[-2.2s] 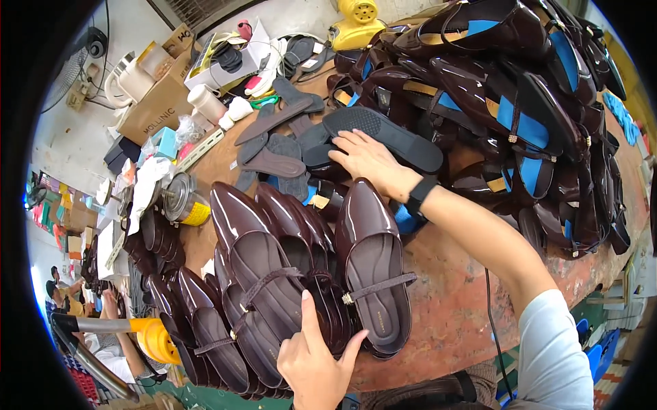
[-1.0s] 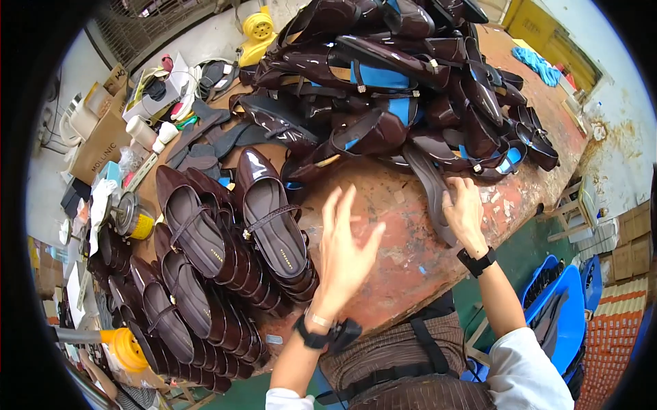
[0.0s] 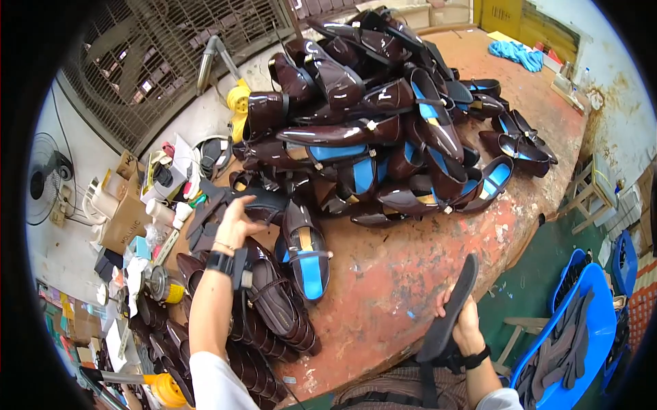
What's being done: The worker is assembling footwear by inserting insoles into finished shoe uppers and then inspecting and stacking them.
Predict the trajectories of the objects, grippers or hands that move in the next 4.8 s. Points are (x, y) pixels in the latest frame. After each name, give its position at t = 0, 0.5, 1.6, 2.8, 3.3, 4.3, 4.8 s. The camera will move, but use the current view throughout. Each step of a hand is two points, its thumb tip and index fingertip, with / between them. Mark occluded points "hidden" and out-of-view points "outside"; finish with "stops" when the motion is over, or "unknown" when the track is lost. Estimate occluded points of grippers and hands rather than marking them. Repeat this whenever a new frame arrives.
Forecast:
glossy burgundy strap shoe: (262, 203) (233, 178) (377, 346) (379, 346) (390, 325) (391, 317) (392, 310)
brown insole with grey underside: (450, 307) (464, 337) (392, 343) (381, 346) (387, 328) (391, 326) (336, 299)
left hand: (253, 195)/(260, 202) (259, 180)/(255, 179) (369, 371)/(327, 348) (343, 362)/(341, 352) (404, 373)/(393, 354) (409, 370)/(399, 353) (412, 370)/(401, 348)
right hand: (452, 298)/(446, 297) (480, 318)/(459, 308) (379, 358)/(370, 353) (377, 362)/(366, 354) (392, 303)/(396, 278) (395, 338)/(390, 319) (393, 306)/(398, 310)

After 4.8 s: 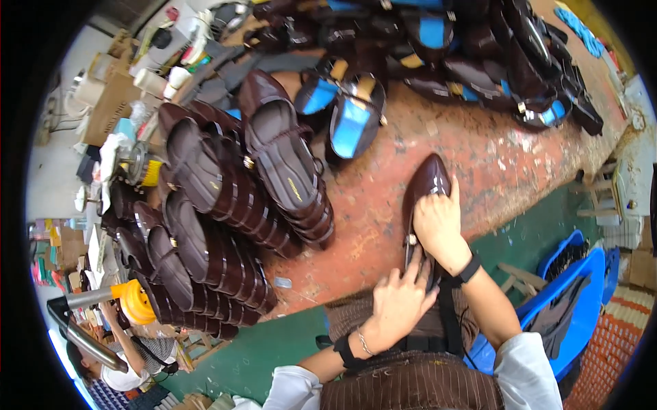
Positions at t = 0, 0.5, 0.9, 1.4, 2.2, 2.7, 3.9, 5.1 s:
glossy burgundy strap shoe: (424, 210) (206, 13) (236, 120) (283, 122) (327, 136) (264, 100) (281, 78) (281, 78)
brown insole with grey underside: (378, 173) (280, 69) (285, 149) (316, 164) (356, 164) (293, 147) (267, 143) (267, 143)
brown insole with grey underside: hidden hidden hidden (207, 106) (220, 5) (500, 126) (491, 161) (607, 218)
brown insole with grey underside: hidden hidden hidden hidden outside (534, 151) (512, 158) (472, 147)
brown insole with grey underside: hidden hidden hidden hidden (213, 30) (482, 113) (489, 150) (425, 138)
left hand: (433, 294)/(425, 262) (347, 163)/(322, 154) (330, 201)/(310, 211) (352, 227)/(305, 211) (366, 227)/(327, 204) (316, 199)/(298, 220) (480, 133)/(464, 114) (438, 16)/outside
right hand: (422, 207)/(425, 213) (513, 212)/(503, 201) (415, 107)/(393, 90) (211, 80)/(246, 78) outside (534, 174)/(535, 130) (509, 182)/(513, 172) (618, 225)/(628, 220)

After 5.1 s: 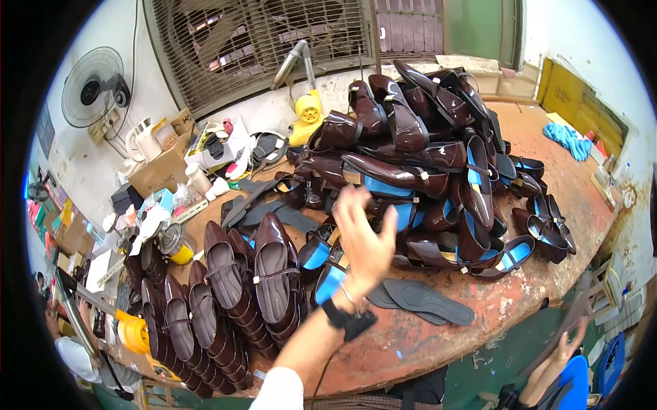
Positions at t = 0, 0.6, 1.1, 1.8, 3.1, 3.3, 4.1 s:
glossy burgundy strap shoe: (395, 173) (392, 185) (382, 356) (345, 367) (345, 368) (345, 366) (363, 349)
brown insole with grey underside: (560, 333) (503, 366) (478, 367) (406, 361) (353, 368) (347, 367) (357, 361)
left hand: (391, 210)/(364, 190) (364, 197)/(376, 178) (340, 332)/(359, 336) (315, 365)/(330, 344) (310, 381)/(307, 374) (317, 381)/(309, 367) (363, 407)/(362, 384)
right hand: (573, 335)/(591, 322) (515, 356)/(508, 347) (508, 351)/(485, 336) (408, 373)/(405, 352) (326, 386)/(321, 380) (344, 380)/(338, 374) (365, 351)/(366, 333)

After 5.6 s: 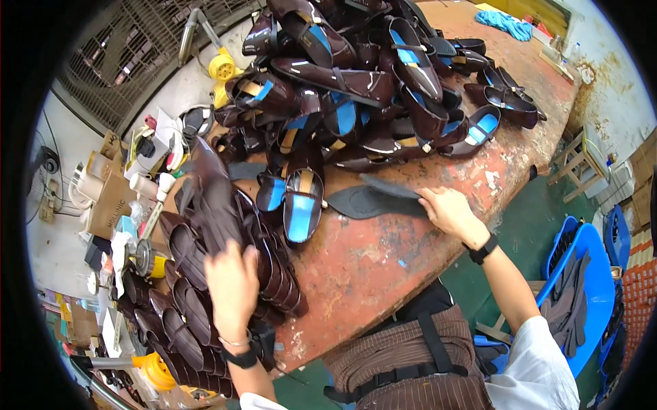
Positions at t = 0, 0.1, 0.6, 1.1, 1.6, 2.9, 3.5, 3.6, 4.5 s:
glossy burgundy strap shoe: (214, 200) (224, 218) (233, 220) stops
glossy burgundy strap shoe: (413, 56) (413, 56) (413, 56) (413, 56) (413, 56) (425, 67) (373, 283) (373, 284) (359, 294)
glossy burgundy strap shoe: (334, 80) (334, 80) (334, 80) (316, 91) (338, 122) stops
glossy burgundy strap shoe: (262, 92) (262, 92) (262, 92) (262, 92) (225, 94) (253, 158) stops
brown insole with grey underside: (218, 213) (227, 232) (235, 231) stops
brown insole with grey underside: (400, 191) (408, 178) (506, 196) (499, 253) (481, 249) (497, 279) (433, 264) (432, 268) (378, 298)
left hand: (258, 258)/(236, 252) (268, 267)/(242, 260) (355, 167)/(338, 132) (341, 123)/(324, 132) (258, 100)/(237, 109) (440, 124)/(438, 78) (396, 317)/(384, 288) (387, 322)/(372, 292) (368, 340)/(315, 307)
right hand: (423, 206)/(420, 192) (437, 193)/(432, 181) (513, 226)/(503, 203) (503, 245)/(487, 243) (491, 241)/(473, 235) (519, 260)/(490, 251) (440, 280)/(431, 249) (437, 285)/(425, 258) (367, 327)/(346, 317)

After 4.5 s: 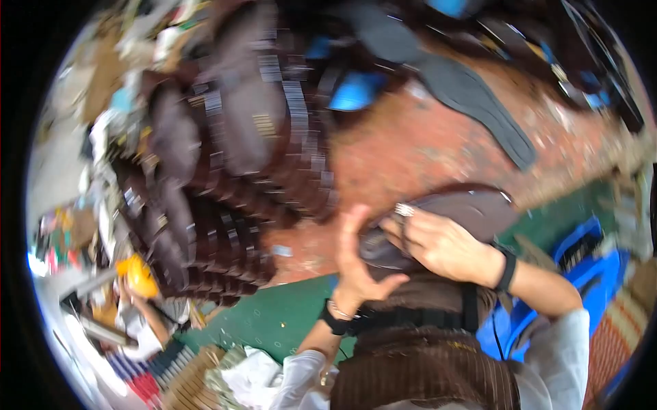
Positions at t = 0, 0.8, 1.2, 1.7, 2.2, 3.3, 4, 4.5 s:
glossy burgundy strap shoe: (431, 225) (433, 206) (446, 184) (450, 179) (446, 180) (160, 202) (178, 221) (178, 221)
glossy burgundy strap shoe: hidden hidden hidden hidden hidden (511, 40) (511, 40) (502, 122)
glossy burgundy strap shoe: (587, 30) (587, 30) (587, 30) (587, 30) (587, 30) (587, 30) (587, 30) (577, 65)
brown insole with grey underside: (439, 228) (440, 205) (452, 225) (449, 203) hidden (158, 226) hidden hidden
brown insole with grey underside: (474, 102) (474, 102) (474, 102) (474, 102) (474, 102) (469, 101) (597, 268) (579, 262)
left hand: (408, 277)/(355, 217) (413, 252)/(390, 224) (449, 273)/(443, 248) (455, 270)/(449, 238) (453, 269)/(447, 240) (213, 233)/(190, 228) (569, 133)/(581, 86) (561, 213)/(554, 153)
right hand: (411, 258)/(390, 237) (448, 209)/(433, 193) (460, 247)/(457, 228) (453, 196)/(446, 160) (447, 181)/(451, 163) (474, 132)/(484, 107) (590, 275)/(582, 264) (594, 248)/(583, 215)

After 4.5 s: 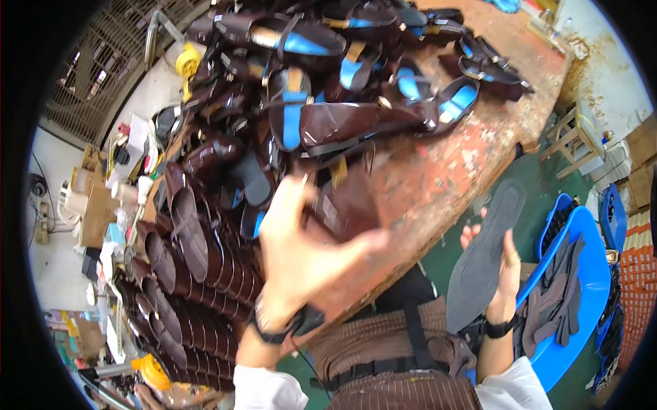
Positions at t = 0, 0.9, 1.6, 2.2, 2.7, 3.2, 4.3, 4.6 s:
glossy burgundy strap shoe: (344, 200) (321, 314) (323, 314) (320, 302) (319, 272) (316, 271) (324, 254) (309, 286)
glossy burgundy strap shoe: (354, 123) (346, 196) stops
brown insole with grey underside: (486, 256) (336, 270) (307, 312) (305, 304) (318, 306) (305, 289) (298, 309) (296, 315)
left hand: (379, 242)/(330, 212) (305, 345)/(269, 328) (316, 357)/(249, 331) (298, 338)/(277, 329) (351, 333)/(338, 319) (353, 331)/(339, 317) (361, 324)/(340, 300) (323, 354)/(316, 342)
right hand: (505, 232)/(481, 214) (344, 279)/(319, 267) (303, 342)/(289, 335) (319, 319)/(304, 316) (334, 313)/(324, 308) (311, 284)/(300, 265) (316, 262)/(320, 257) (305, 293)/(294, 287)

